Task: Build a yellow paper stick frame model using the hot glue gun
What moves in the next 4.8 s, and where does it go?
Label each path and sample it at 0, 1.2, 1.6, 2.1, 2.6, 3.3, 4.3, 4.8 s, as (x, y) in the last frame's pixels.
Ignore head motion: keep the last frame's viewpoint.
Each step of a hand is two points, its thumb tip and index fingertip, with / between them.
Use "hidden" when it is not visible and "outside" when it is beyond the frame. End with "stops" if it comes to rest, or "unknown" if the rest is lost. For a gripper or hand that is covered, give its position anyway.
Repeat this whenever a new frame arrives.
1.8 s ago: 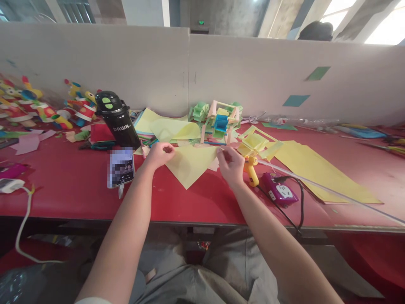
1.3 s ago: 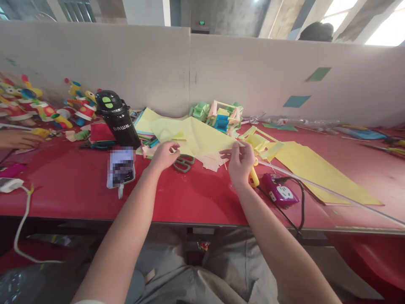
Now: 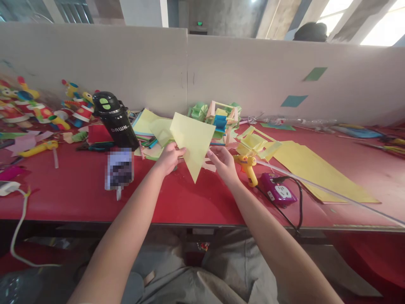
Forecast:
yellow paper sheet: (192, 144) (205, 177) (200, 161) (201, 163) (201, 164) (203, 161) (212, 150) (208, 148)
left hand: (189, 148)/(187, 145) (194, 160)/(194, 164) (193, 156)/(194, 154) (199, 154)/(198, 153) (198, 151)/(194, 153) (200, 152)/(198, 154) (204, 159)/(202, 161) (193, 152)/(192, 154)
right hand: (209, 152)/(210, 151) (209, 160)/(205, 163) (225, 141)/(206, 150) (206, 156)/(206, 153) (206, 157)/(205, 153) (210, 153)/(209, 154) (220, 147)/(218, 148) (221, 146)/(220, 143)

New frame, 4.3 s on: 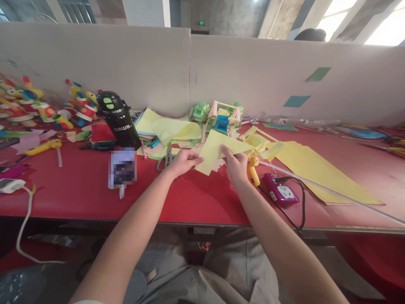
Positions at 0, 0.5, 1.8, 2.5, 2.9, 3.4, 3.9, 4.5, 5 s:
yellow paper sheet: (214, 149) (210, 148) (209, 185) (190, 168) (198, 171) (201, 179) (201, 170) (200, 162) (198, 176)
left hand: (206, 159)/(204, 161) (195, 152)/(194, 154) (200, 166)/(201, 168) (177, 153)/(178, 155) (186, 154)/(187, 157) (198, 162)/(200, 163) (184, 158)/(184, 158) (181, 138)/(186, 144) (191, 153)/(189, 154)
right hand: (223, 147)/(220, 148) (223, 146)/(223, 142) (204, 168)/(203, 171) (210, 165)/(211, 168) (207, 160)/(206, 163) (206, 164)/(203, 166) (212, 161)/(210, 163) (214, 155)/(212, 158) (205, 162)/(204, 166)

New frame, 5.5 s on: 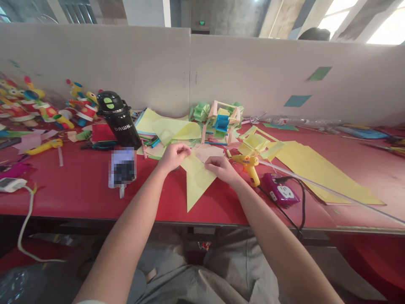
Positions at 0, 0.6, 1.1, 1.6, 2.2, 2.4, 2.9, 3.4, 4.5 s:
left hand: (192, 152)/(191, 154) (188, 153)/(187, 152) (197, 152)/(192, 149) (197, 166)/(198, 162) (194, 168)/(198, 158) (194, 168)/(198, 159) (193, 165)/(198, 160) stops
right hand: (206, 166)/(207, 171) (199, 168)/(198, 158) (205, 161)/(205, 167) (205, 164)/(204, 164) (205, 166)/(205, 160) (207, 164)/(205, 163) stops

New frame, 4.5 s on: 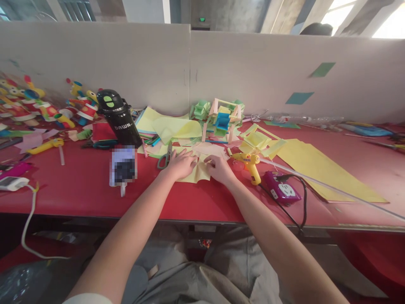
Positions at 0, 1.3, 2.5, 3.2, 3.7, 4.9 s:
yellow paper sheet: (191, 174) (191, 166) (190, 163) (193, 158) (196, 168) (196, 161)
small yellow paper offcut: hidden (207, 157) (206, 162) (215, 173) stops
left hand: (195, 162)/(198, 158) (195, 162)/(197, 155) (188, 155)/(189, 142) (198, 148)/(199, 140) (196, 145)/(197, 142) (188, 152)/(191, 149)
right hand: (208, 166)/(204, 164) (209, 166)/(205, 162) (210, 158)/(208, 159) (206, 154)/(202, 156) (203, 160)/(201, 157) (211, 151)/(208, 147)

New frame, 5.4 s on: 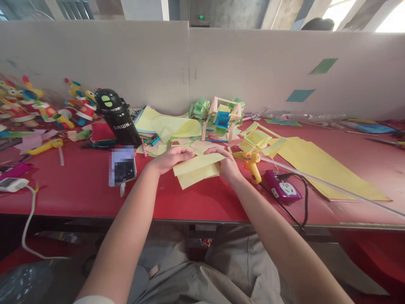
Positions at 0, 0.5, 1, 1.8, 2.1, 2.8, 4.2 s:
yellow paper sheet: (198, 170) (198, 164) (203, 174) (204, 178) (203, 177) (204, 179) (195, 180)
left hand: (194, 153)/(192, 159) (203, 161)/(201, 148) (205, 155)/(202, 153) stops
right hand: (213, 157)/(207, 153) (209, 150)/(208, 152) (207, 152)/(207, 155) (206, 155)/(205, 153) stops

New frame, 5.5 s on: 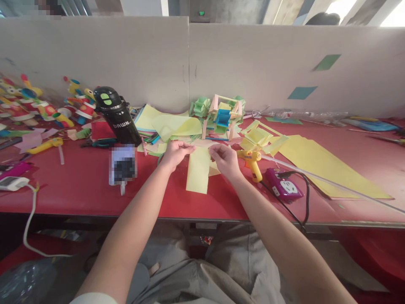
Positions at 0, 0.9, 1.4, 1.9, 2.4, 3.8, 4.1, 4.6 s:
yellow paper sheet: (199, 169) (203, 160) (204, 156) (206, 152) (203, 157) (197, 170) (197, 171) (200, 166)
left hand: (198, 147)/(194, 148) (202, 150)/(201, 153) (201, 157)/(200, 152) (197, 158)/(197, 154) (198, 159)/(196, 157) (197, 146)/(195, 153) (196, 145)/(196, 151) (199, 145)/(198, 146)
right hand: (209, 149)/(210, 152) (219, 146)/(219, 146) (222, 144)/(222, 145) (226, 143)/(226, 144) (222, 143)/(222, 145) (210, 150)/(210, 153) stops

